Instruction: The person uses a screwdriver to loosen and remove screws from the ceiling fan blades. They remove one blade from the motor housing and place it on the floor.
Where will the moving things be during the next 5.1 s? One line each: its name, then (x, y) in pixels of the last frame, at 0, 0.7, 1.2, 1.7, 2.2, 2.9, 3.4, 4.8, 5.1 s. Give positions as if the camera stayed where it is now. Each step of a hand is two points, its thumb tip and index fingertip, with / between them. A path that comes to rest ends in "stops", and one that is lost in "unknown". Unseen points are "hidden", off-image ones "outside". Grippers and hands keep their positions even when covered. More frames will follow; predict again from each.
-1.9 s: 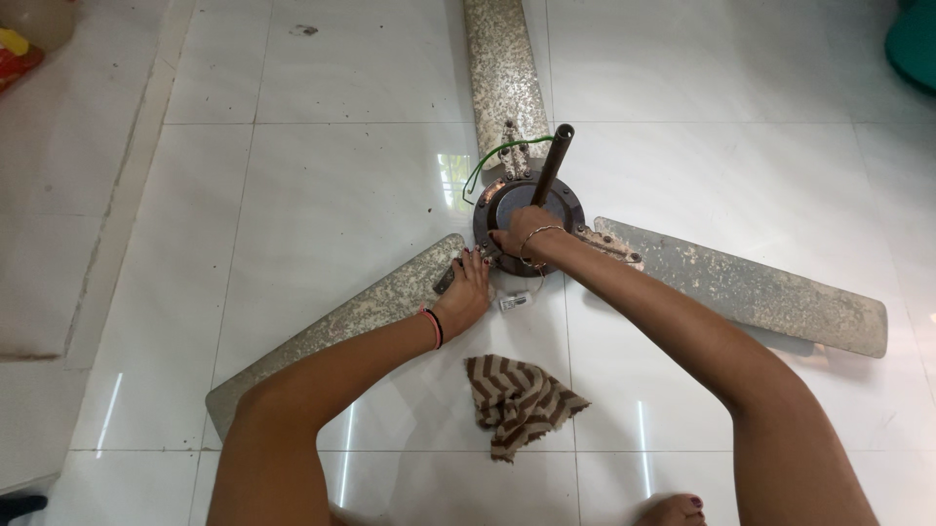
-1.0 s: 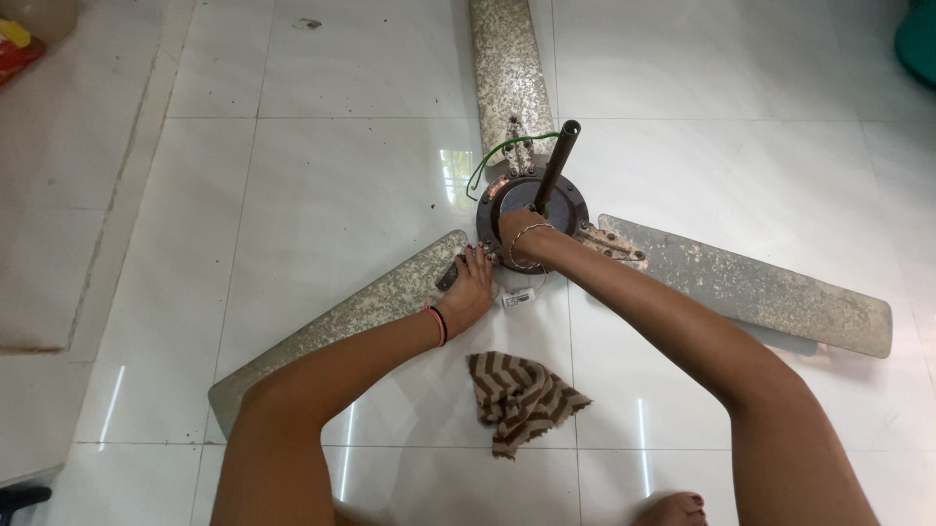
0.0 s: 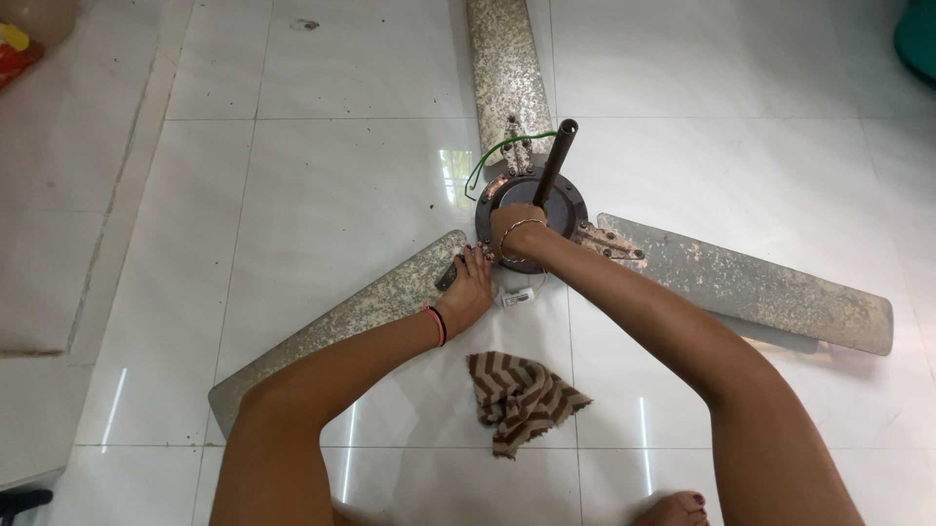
right hand: (501, 253)/(511, 242) (520, 241)/(527, 238) (498, 250)/(512, 234) (493, 258)/(495, 257) (503, 254)/(517, 256) (521, 239)/(533, 247) (488, 244)/(495, 245) (505, 241)/(505, 230) (513, 245)/(515, 233)

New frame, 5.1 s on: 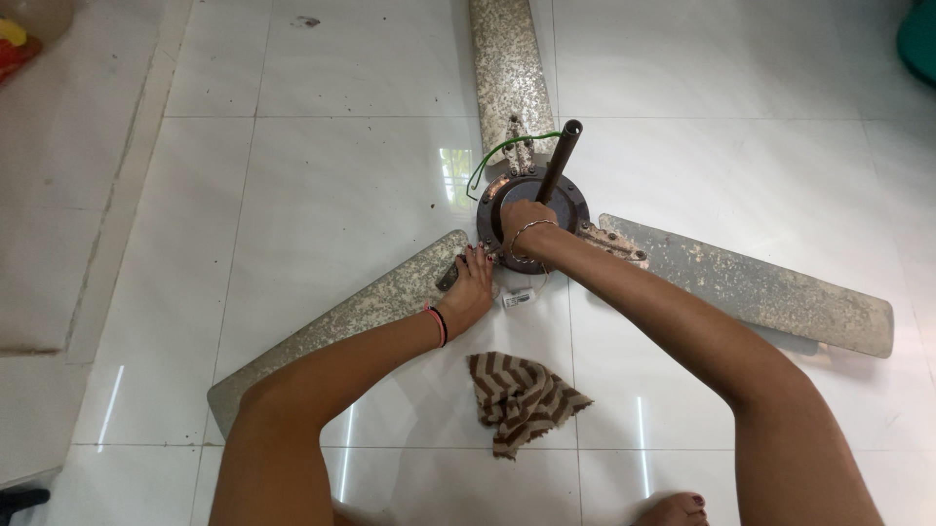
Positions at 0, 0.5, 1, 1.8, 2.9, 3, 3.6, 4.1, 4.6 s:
yellow-handled screwdriver: hidden hidden hidden hidden (536, 236) (542, 238) (573, 243) (572, 258) (580, 249)
left hand: (479, 290)/(487, 258) (478, 290)/(487, 258) (479, 290)/(487, 258) (489, 264)/(477, 228) (493, 258)/(500, 252) (494, 258)/(499, 250) (494, 259)/(498, 253) (496, 260)/(492, 253) (500, 250)/(488, 253)
right hand: (515, 245)/(517, 232) (505, 247)/(511, 231) (509, 247)/(507, 234) (510, 244)/(510, 242) (543, 232)/(549, 227) (556, 234)/(558, 223) (602, 249)/(595, 244) (602, 269)/(593, 257) (609, 254)/(601, 251)

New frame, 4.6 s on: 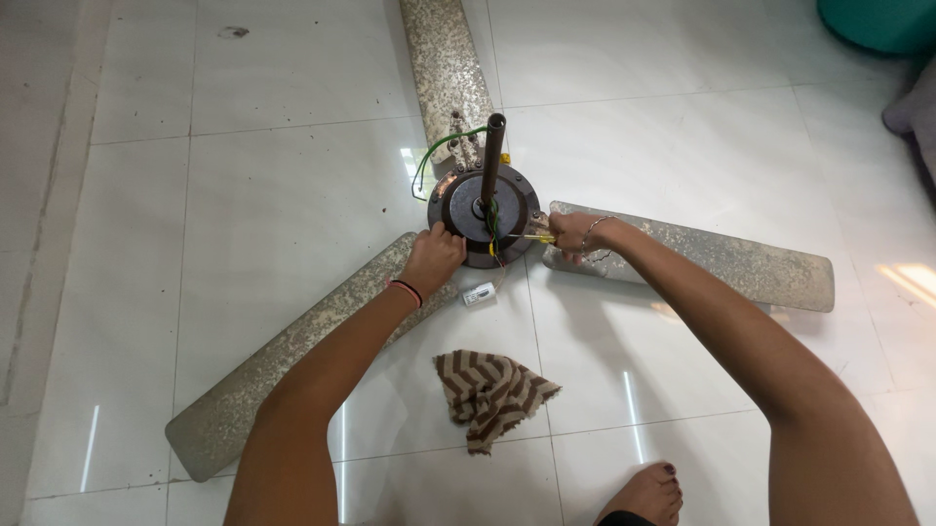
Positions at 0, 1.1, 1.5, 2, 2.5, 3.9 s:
yellow-handled screwdriver: (538, 238) (538, 243) (539, 248) (540, 249) (537, 249) (558, 283)
left hand: (460, 247)/(448, 251) (454, 256)/(451, 250) (467, 257)/(442, 253) (456, 261)/(438, 248) (444, 260)/(443, 251) (564, 428)/(576, 416)
right hand: (566, 241)/(558, 239) (566, 245)/(556, 242) (568, 247)/(556, 245) (570, 249)/(556, 245) (568, 250)/(553, 248) (563, 304)/(555, 307)

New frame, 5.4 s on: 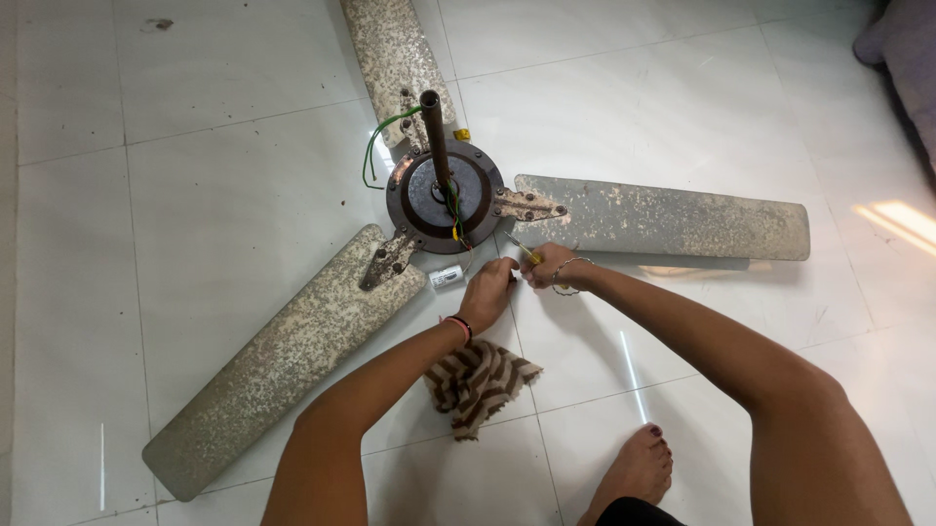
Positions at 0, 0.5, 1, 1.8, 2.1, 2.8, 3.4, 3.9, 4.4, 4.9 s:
yellow-handled screwdriver: (528, 254) (519, 254) (486, 258) (417, 204) (415, 222) (412, 224) (410, 227) (413, 230) (415, 232) hidden
left hand: (513, 284)/(513, 272) (511, 273)/(509, 265) (462, 309)/(462, 288) (379, 248)/(347, 247) (412, 253)/(365, 240) (417, 263)/(371, 239) stops
right hand: (529, 275)/(525, 275) (523, 273)/(523, 273) (495, 266)/(491, 255) (428, 205)/(413, 199) (421, 218)/(415, 214) (413, 212)/(434, 220) (423, 214)/(421, 210) (408, 214)/(417, 202) (415, 215)/(415, 213) (396, 215)/(411, 190)

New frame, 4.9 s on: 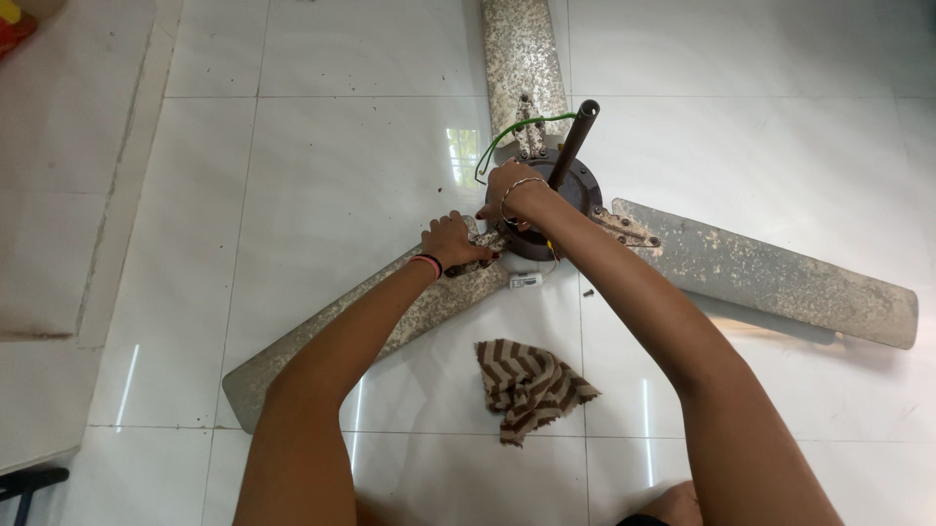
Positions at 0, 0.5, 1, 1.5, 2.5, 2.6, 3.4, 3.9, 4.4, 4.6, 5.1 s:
right hand: (490, 212)/(508, 191) (488, 221)/(499, 224) (522, 208)/(522, 209) (509, 214)/(512, 209) (511, 203)/(520, 189) (507, 202)/(515, 179) (485, 201)/(499, 193) (503, 223)/(502, 218) (498, 218)/(507, 199) (506, 209)/(517, 196) (496, 222)/(498, 220)

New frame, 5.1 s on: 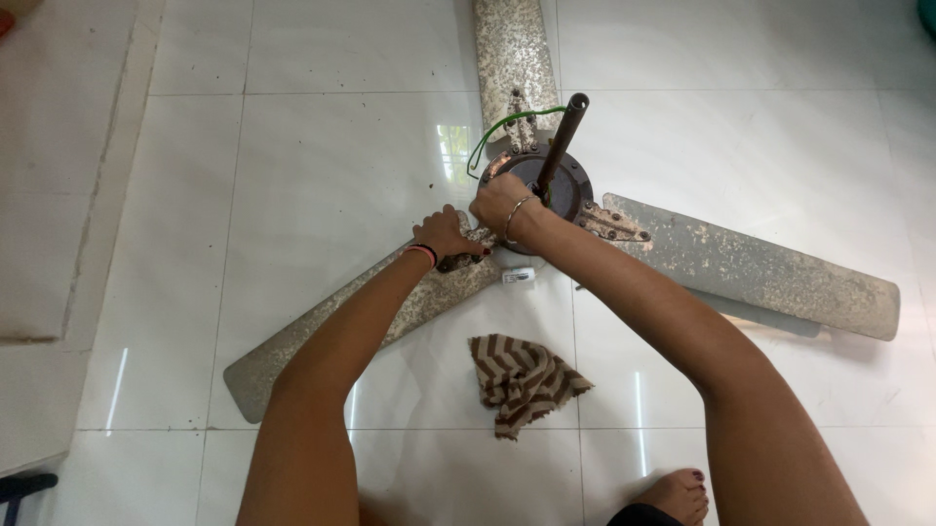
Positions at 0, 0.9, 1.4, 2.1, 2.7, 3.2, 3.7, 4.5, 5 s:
right hand: (490, 219)/(492, 217) (481, 215)/(481, 205) (495, 216)/(496, 211) (485, 227)/(491, 221) (505, 209)/(507, 199) (493, 221)/(497, 225) (483, 221)/(488, 219) (488, 216)/(486, 215) (489, 213)/(496, 219)

